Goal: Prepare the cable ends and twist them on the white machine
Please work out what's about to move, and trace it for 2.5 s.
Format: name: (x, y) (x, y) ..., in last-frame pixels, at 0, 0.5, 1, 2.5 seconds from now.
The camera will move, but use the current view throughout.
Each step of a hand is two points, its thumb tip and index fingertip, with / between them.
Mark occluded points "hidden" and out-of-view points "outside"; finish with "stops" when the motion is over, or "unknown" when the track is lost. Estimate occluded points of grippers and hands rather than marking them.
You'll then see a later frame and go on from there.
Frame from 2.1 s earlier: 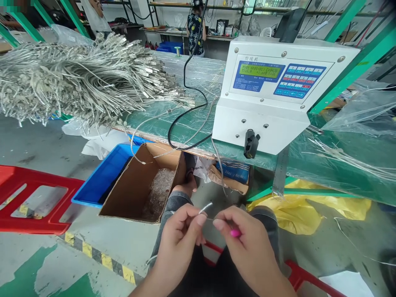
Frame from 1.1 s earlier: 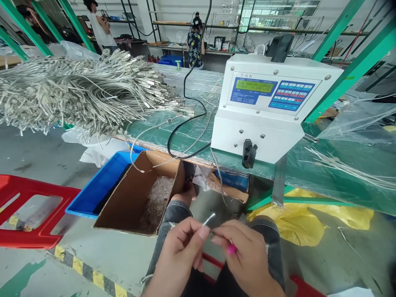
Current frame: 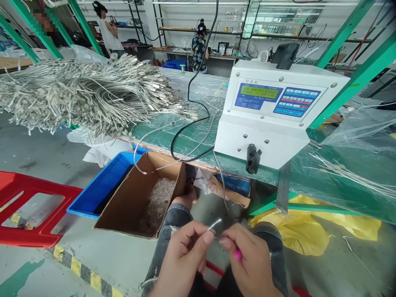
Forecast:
grey cable with stripped end: (210, 230) (209, 231) (211, 226) (219, 232)
small pink tool: (238, 255) (239, 262) (246, 226) (246, 214)
left hand: (214, 229)/(212, 244) (210, 229)/(210, 243) (213, 237)/(219, 237) (223, 243)/(225, 245)
right hand: (225, 236)/(223, 248) (221, 246)/(220, 230) (224, 213)/(220, 219) (223, 209)/(221, 218)

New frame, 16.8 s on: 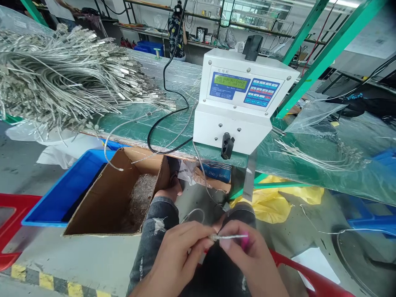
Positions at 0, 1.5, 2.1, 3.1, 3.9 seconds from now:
grey cable with stripped end: (214, 238) (211, 228) (215, 230) (208, 226) (197, 219)
small pink tool: (245, 242) (246, 238) (241, 248) (237, 244) (229, 245)
left hand: (208, 238)/(219, 241) (211, 226)/(218, 233) (213, 231)/(219, 231) (208, 223)/(210, 228) (200, 217)/(201, 233)
right hand: (217, 235)/(218, 243) (220, 229)/(217, 224) (224, 229)/(218, 236) (220, 227)/(216, 234) (211, 225)/(208, 225)

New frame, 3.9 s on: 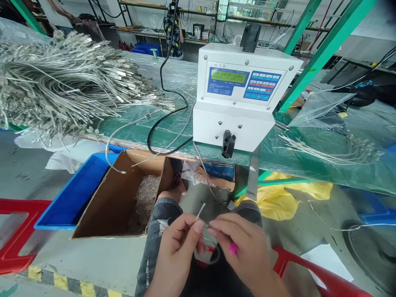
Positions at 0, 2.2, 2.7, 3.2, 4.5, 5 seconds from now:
grey cable with stripped end: (199, 221) (215, 238) (207, 233) (209, 232) (215, 229) (211, 222)
small pink tool: (233, 248) hidden hidden (242, 251) (238, 243) (240, 246)
left hand: (202, 220)/(204, 236) (209, 242)/(208, 245) (205, 237)/(208, 244) (208, 233)/(209, 243) unknown

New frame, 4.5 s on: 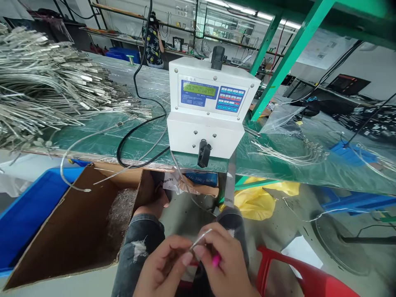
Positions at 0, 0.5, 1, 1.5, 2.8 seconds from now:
grey cable with stripped end: (192, 247) (187, 240) (192, 241) (187, 240) (159, 238)
small pink tool: (216, 260) (217, 262) (213, 244) (213, 259) (207, 263)
right hand: (199, 243)/(196, 251) (198, 244)/(194, 238) (192, 237)/(193, 252) (196, 240)/(191, 240) (184, 244)/(180, 239)

